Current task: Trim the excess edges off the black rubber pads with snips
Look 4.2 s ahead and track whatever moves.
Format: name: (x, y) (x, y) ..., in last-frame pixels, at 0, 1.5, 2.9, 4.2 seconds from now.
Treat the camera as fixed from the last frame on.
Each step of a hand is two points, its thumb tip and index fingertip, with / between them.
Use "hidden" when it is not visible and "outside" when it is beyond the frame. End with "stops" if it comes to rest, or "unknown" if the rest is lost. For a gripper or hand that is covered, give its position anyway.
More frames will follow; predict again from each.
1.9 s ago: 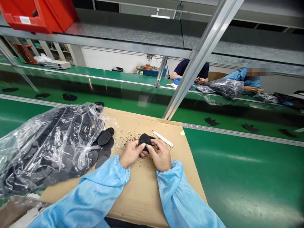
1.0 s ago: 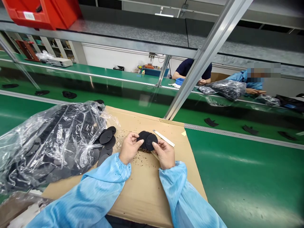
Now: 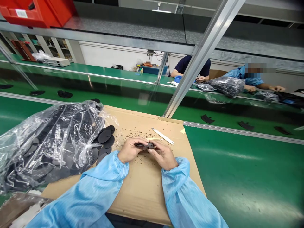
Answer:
black oval rubber pad: (143, 146) (144, 145) (145, 148) (135, 135)
left hand: (149, 148)/(148, 145) (146, 141)/(147, 142) (144, 150)/(144, 149) (134, 134)/(137, 133)
right hand: (149, 149)/(146, 142) (151, 148)/(146, 143) (152, 144)/(148, 142) (148, 145)/(150, 135)

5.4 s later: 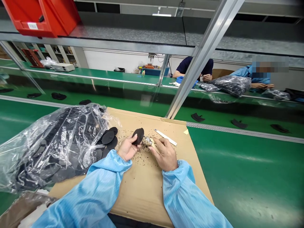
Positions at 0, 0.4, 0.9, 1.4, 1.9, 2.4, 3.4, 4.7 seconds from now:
black oval rubber pad: (138, 136) (138, 137) (139, 136) (134, 141) (135, 143) (136, 144) (148, 145) (128, 107)
yellow-handled snips: (151, 143) (151, 143) (154, 141) (148, 147) (147, 149) (148, 151) hidden (154, 147)
left hand: (138, 135)/(139, 134) (138, 135)/(138, 135) (139, 134)/(138, 129) (137, 134)/(138, 133) (140, 134)/(139, 135) (141, 136)/(140, 137) (149, 143)/(147, 142) (139, 136)/(140, 135)
right hand: (151, 146)/(153, 139) (151, 146)/(153, 138) (154, 143)/(155, 138) (148, 151)/(148, 142) (147, 153)/(146, 145) (148, 153)/(146, 147) unknown

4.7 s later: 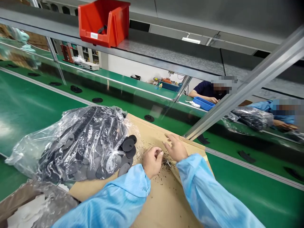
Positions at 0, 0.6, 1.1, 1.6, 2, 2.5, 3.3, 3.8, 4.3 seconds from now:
yellow-handled snips: (172, 169) (172, 169) (174, 168) (177, 171) (177, 167) (179, 170) stops
black oval rubber pad: (128, 144) (128, 144) (135, 141) (164, 142) (173, 158) (166, 157) (163, 156) stops
black oval rubber pad: hidden hidden (129, 151) (160, 163) (183, 217) (183, 217) (176, 173) (173, 174) (172, 173)
left hand: (161, 153)/(162, 152) (164, 158)/(163, 157) (134, 143)/(131, 139) (164, 145)/(157, 142) (176, 160)/(170, 158) (167, 159)/(165, 157) (178, 172)/(177, 168) (172, 168)/(173, 162) (172, 165)/(173, 163)
right hand: (164, 141)/(164, 135) (185, 163)/(179, 160) (184, 165)/(178, 161) (185, 166)/(180, 162) (181, 164)/(177, 157) (181, 193)/(178, 180) (187, 168)/(184, 168) (196, 139)/(196, 140) unknown

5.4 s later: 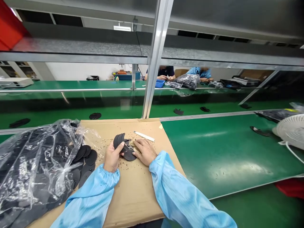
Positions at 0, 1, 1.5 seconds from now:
right hand: (133, 154)/(132, 144) (133, 148)/(131, 141) (135, 147)/(133, 141)

